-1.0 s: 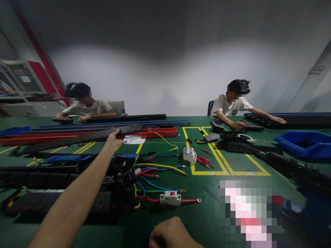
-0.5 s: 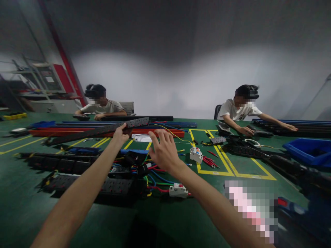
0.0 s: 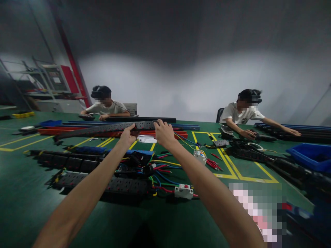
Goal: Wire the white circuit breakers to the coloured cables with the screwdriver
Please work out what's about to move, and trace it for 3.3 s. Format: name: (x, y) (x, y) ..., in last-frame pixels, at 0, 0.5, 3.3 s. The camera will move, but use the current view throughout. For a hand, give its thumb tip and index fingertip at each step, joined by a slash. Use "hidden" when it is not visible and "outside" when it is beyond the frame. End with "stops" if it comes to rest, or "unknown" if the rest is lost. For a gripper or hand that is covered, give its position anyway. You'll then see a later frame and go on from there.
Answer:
long black power strip with coloured cables: (117, 127) (108, 123) (65, 208)
left hand: (136, 125)/(135, 123) (136, 122)/(134, 122) (83, 185)/(52, 189)
right hand: (158, 130)/(155, 124) (167, 137)/(165, 127) (165, 216)/(161, 213)

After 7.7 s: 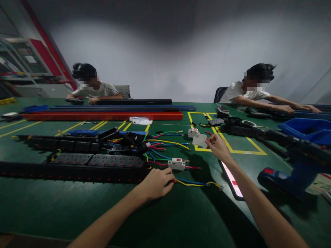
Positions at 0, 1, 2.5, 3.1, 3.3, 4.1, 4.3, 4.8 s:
white circuit breaker with blue switch: (200, 141) (187, 180) (183, 182) (183, 180) (182, 181) (183, 180) (183, 180) (177, 180)
left hand: (173, 183)/(175, 180) (172, 180)/(173, 180) (171, 182)/(171, 183) (169, 182)/(171, 182) (169, 183)/(169, 183) (125, 181)/(128, 166) (123, 179)/(127, 166) (116, 180)/(120, 167)
right hand: (205, 140)/(211, 141) (196, 179)/(201, 176) (190, 183)/(190, 174) (189, 184)/(187, 178) (189, 184)/(185, 177) (188, 182)/(185, 175) (189, 182)/(184, 174) (182, 184)/(179, 175)

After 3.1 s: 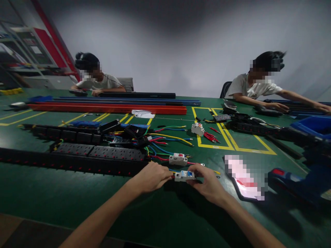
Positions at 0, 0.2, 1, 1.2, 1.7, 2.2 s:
white circuit breaker with blue switch: (184, 176) (184, 178) (184, 176) (184, 176) (178, 176) (177, 175)
left hand: (170, 177)/(172, 178) (170, 178)/(170, 179) (125, 174)/(128, 159) (122, 172)/(127, 159) (116, 172)/(120, 159) (150, 177)/(156, 162)
right hand: (191, 180)/(189, 174) (191, 181)/(186, 174) (190, 179)/(186, 171) (190, 179)/(186, 170) (183, 180)/(180, 171) (184, 180)/(180, 166)

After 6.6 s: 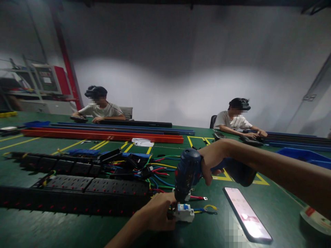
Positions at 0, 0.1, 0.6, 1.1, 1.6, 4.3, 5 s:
white circuit breaker with blue switch: (184, 214) (184, 213) (184, 214) (184, 214) (184, 214) (191, 214) (188, 212)
blue cordless screwdriver: (204, 167) (205, 167) (207, 168) (208, 169) (211, 170) (305, 199) (299, 196)
left hand: (171, 222)/(177, 211) (172, 222)/(178, 210) (174, 223)/(180, 211) (173, 222)/(181, 211) (172, 221)/(179, 210) (200, 222)/(196, 212) (193, 221)/(195, 212)

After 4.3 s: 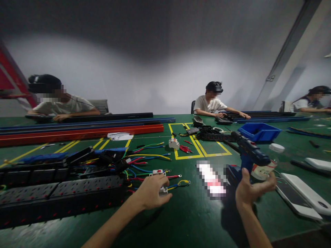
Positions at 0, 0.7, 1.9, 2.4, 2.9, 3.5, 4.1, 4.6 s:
short red cable: hidden (184, 148) (175, 191) (174, 189) (175, 191) stops
left hand: (170, 195)/(168, 188) (167, 195)/(168, 188) (168, 194)/(173, 180) (170, 195)/(173, 179) (170, 192)/(174, 180) (170, 193)/(171, 188) (174, 196)/(173, 189) (174, 195)/(171, 184)
right hand: (244, 168)/(274, 171) (178, 153)/(181, 149) (184, 190)/(176, 191) (181, 188)/(174, 185) (185, 181)/(179, 181) (185, 191)/(182, 191) stops

